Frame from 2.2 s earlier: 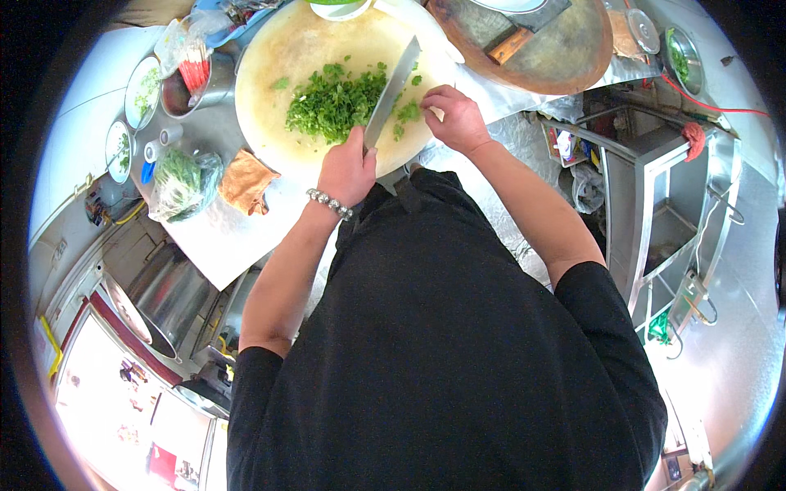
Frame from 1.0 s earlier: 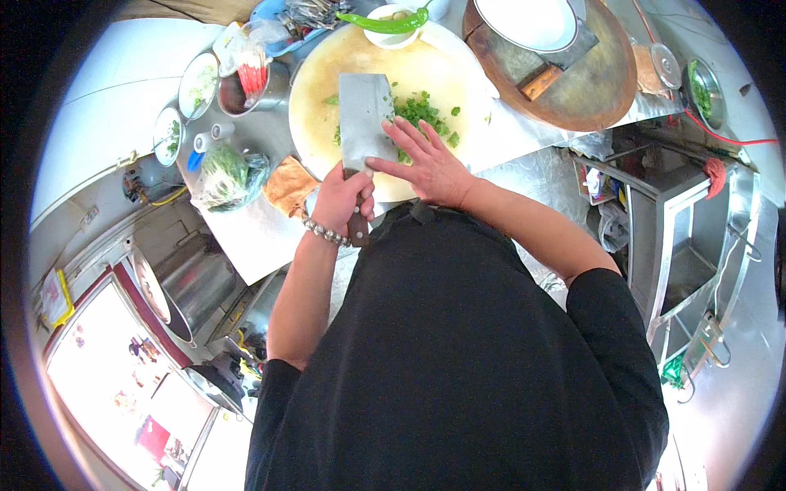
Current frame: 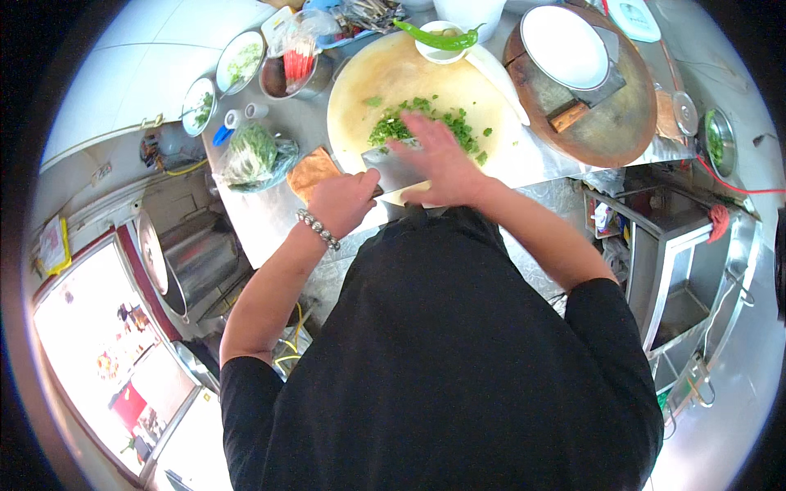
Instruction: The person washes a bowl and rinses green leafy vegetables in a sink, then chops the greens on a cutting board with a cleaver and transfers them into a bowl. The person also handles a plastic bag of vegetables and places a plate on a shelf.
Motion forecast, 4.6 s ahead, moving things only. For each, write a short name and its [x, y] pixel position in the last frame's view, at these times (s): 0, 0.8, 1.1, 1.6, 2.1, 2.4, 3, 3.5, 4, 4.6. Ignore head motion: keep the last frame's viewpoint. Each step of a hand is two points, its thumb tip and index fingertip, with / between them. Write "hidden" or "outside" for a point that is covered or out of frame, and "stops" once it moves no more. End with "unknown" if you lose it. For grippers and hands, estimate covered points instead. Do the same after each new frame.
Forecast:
cleaver with dark riveted handle: [391, 169] [325, 142] [353, 132] [379, 151] [444, 110] [535, 64] [505, 92] [345, 184] [375, 195] [453, 147]
pile of chopped greens: [418, 126] [418, 126] [403, 127] [386, 127] [469, 68] [561, 40] [546, 37] [562, 41] stops
left hand: [371, 202]/[368, 186] [305, 176]/[310, 168] [335, 167]/[342, 162] [368, 187]/[375, 179] [431, 138]/[440, 132] [527, 79]/[531, 81] [480, 125]/[484, 124] [348, 224]/[350, 215] [388, 232]/[392, 227] [460, 180]/[462, 174]
right hand: [409, 191]/[391, 141] [468, 159]/[488, 141] [427, 143]/[450, 118] [372, 145]/[386, 116] [446, 86]/[467, 57] [533, 52]/[558, 30] [542, 30]/[552, 25] [543, 52]/[545, 48] [469, 112]/[468, 93] [446, 113]/[447, 90]

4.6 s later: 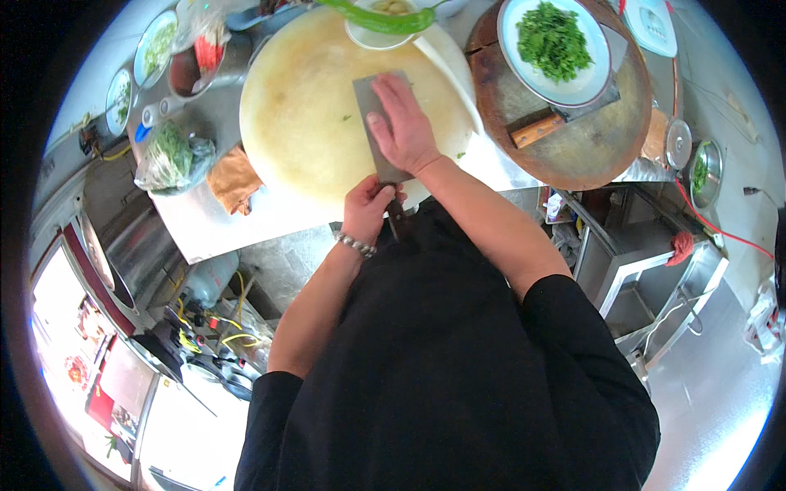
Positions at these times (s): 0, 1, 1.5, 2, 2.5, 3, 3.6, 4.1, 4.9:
cleaver with dark riveted handle: [386, 147] [506, 97] [290, 166] [366, 155] [420, 168] [506, 81] [359, 142] [328, 153] [272, 136]
white leek stalk: [453, 81] [453, 81] [453, 81] [453, 81] [453, 81] [453, 81] [453, 81] [455, 87] [414, 83]
left hand: [390, 189]/[394, 179] [462, 127]/[464, 137] [289, 211]/[294, 202] [332, 194]/[339, 192] [380, 198]/[389, 197] [447, 106]/[456, 110] [311, 203]/[318, 178] [297, 203]/[297, 186] [272, 178]/[273, 168]
right hand: [374, 116]/[380, 84] [549, 22]/[566, 4] [540, 55]/[540, 42] [435, 194]/[462, 159] [420, 186]/[466, 154] [520, 129]/[544, 76] [585, 76]/[576, 62] [472, 142]/[477, 130] [386, 35]/[397, 28]

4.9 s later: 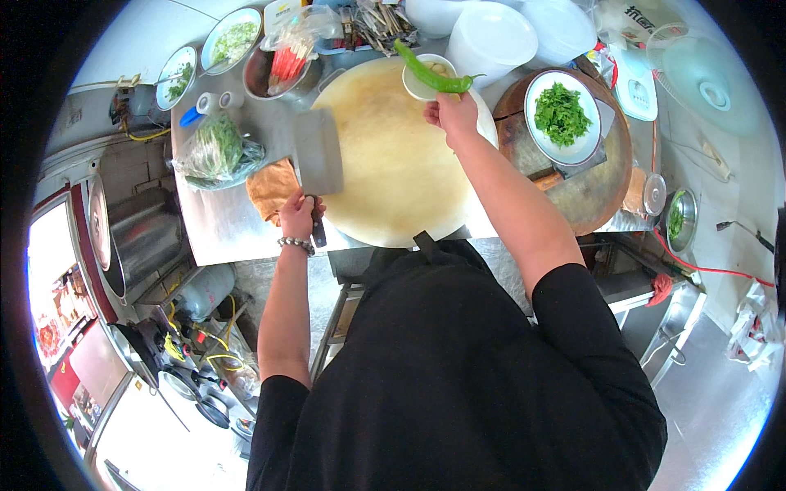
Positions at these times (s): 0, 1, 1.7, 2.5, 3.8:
cleaver with dark riveted handle: [317, 160] [434, 155] [314, 192] [492, 244] [645, 319]
white leek stalk: [452, 137] [510, 187] [441, 117] [449, 121] [449, 121]
left hand: [310, 197]/[311, 189] [389, 178]/[394, 166] [303, 227]/[304, 215] [441, 249]/[444, 247] [635, 316]/[633, 313]
right hand: [437, 94]/[444, 89] [501, 203]/[507, 199] [457, 135]/[461, 125] [542, 299]/[543, 290] [648, 302]/[643, 297]

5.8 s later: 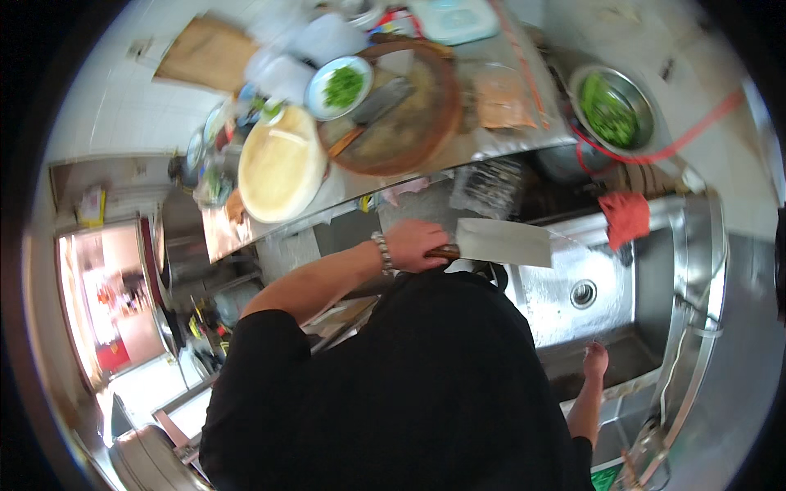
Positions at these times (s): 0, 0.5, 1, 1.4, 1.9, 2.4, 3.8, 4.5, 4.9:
cleaver with dark riveted handle: [494, 243] [282, 183] [277, 175] stops
pile of chopped greens: [343, 87] [343, 87] [343, 87] [343, 87] [343, 87] [343, 87] [210, 143] [195, 150] [191, 151]
white bowl with blue rim: [340, 88] [340, 88] [340, 88] [340, 88] [340, 88] [340, 88] [207, 146] [193, 152] [182, 155]
white bowl with blue rim: hidden [187, 154] [187, 154] [187, 154] [187, 154] [187, 154] [184, 162] [176, 236] [169, 192]
metal spoon: hidden hidden hidden hidden [190, 151] [190, 151] [190, 158] [183, 248] [180, 200]
orange cloth: [235, 206] [235, 206] [247, 213] [217, 198] [225, 185] [240, 209] [233, 208] stops
small clump of chopped herbs: hidden [189, 155] [189, 155] [189, 155] [189, 155] [189, 155] [186, 165] [179, 237] [171, 195]
left hand: [438, 263]/[436, 247] [277, 216]/[272, 211] [248, 221]/[247, 216] [221, 196]/[224, 195] [202, 192]/[209, 187] [238, 205]/[240, 197] [198, 178]/[200, 175] [192, 264]/[193, 262] [188, 214]/[190, 210]
right hand: [597, 338]/[593, 338] [496, 203]/[499, 201] [287, 162]/[292, 163] [215, 175]/[212, 203] [242, 216]/[247, 210] [251, 183]/[256, 182] [218, 160]/[229, 148] [204, 156]/[207, 154] [186, 176]/[195, 180]

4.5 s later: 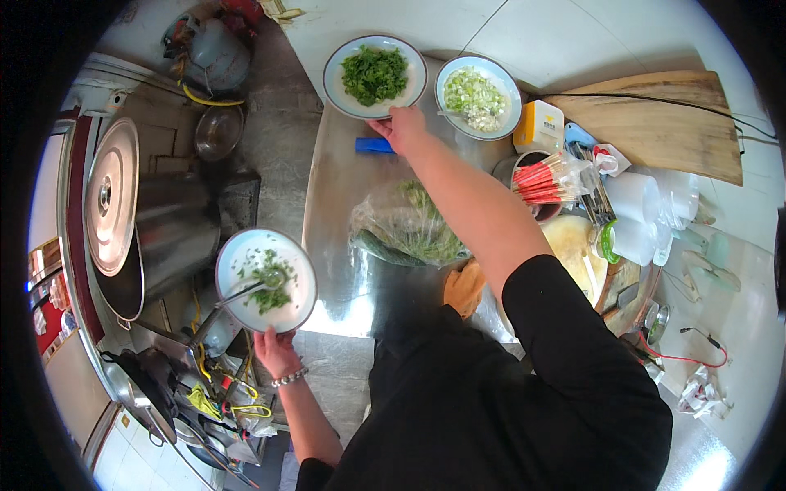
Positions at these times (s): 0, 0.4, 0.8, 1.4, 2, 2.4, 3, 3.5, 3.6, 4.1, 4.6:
pile of chopped greens: [373, 75] [391, 76] stops
white bowl with blue rim: [265, 280] [392, 212] [460, 220] [463, 222] [464, 217] [467, 206] [435, 163] [421, 122] [415, 103] [391, 81] [375, 63]
metal spoon: [247, 290] [365, 227] [456, 229] [453, 266] [353, 100] [355, 94] [406, 92] stops
small clump of chopped herbs: [269, 284] [384, 218] [449, 231] [450, 225] [455, 223] [457, 210] [454, 166] [420, 138] [417, 122] [396, 80] [389, 79]
left hand: [269, 328]/[263, 317] [353, 257]/[354, 244] [401, 230]/[409, 214] [400, 268]/[402, 264] [316, 113]/[326, 108] [326, 80]/[313, 81] [435, 147]/[452, 136] [387, 136]/[397, 120] [387, 119]/[398, 105] [381, 65]/[396, 52] [376, 68]/[389, 49]
right hand: [389, 108]/[385, 102] [451, 195]/[419, 193] [496, 219]/[473, 209] [490, 215]/[465, 208] [506, 223]/[483, 213] [516, 217]/[492, 206] [484, 163]/[461, 158] [453, 119]/[439, 121] [447, 99]/[435, 99] [407, 37]/[393, 23] [390, 46]/[372, 23]

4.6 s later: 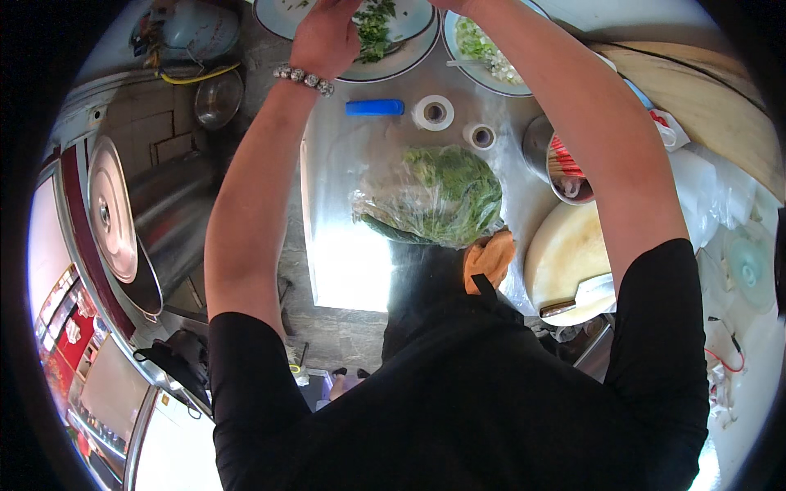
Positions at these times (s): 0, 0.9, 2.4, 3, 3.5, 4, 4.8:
white bowl with blue rim: [346, 12] outside [617, 370] [599, 336] [616, 348] hidden hidden
plastic bag of dark green vegetables: [405, 233] [405, 233] [405, 233] [405, 233] [405, 233] [405, 233] [451, 279]
left hand: [360, 13]/outside [356, 59]/[370, 43] [626, 342]/[630, 335] [555, 360]/[552, 357] [547, 342]/[540, 337] [463, 270]/[453, 261] [376, 184]/[338, 174]
right hand: outside outside [607, 384]/[606, 376] [590, 339]/[590, 333] [609, 358]/[605, 356] [638, 334]/[634, 333] [550, 306]/[545, 301]

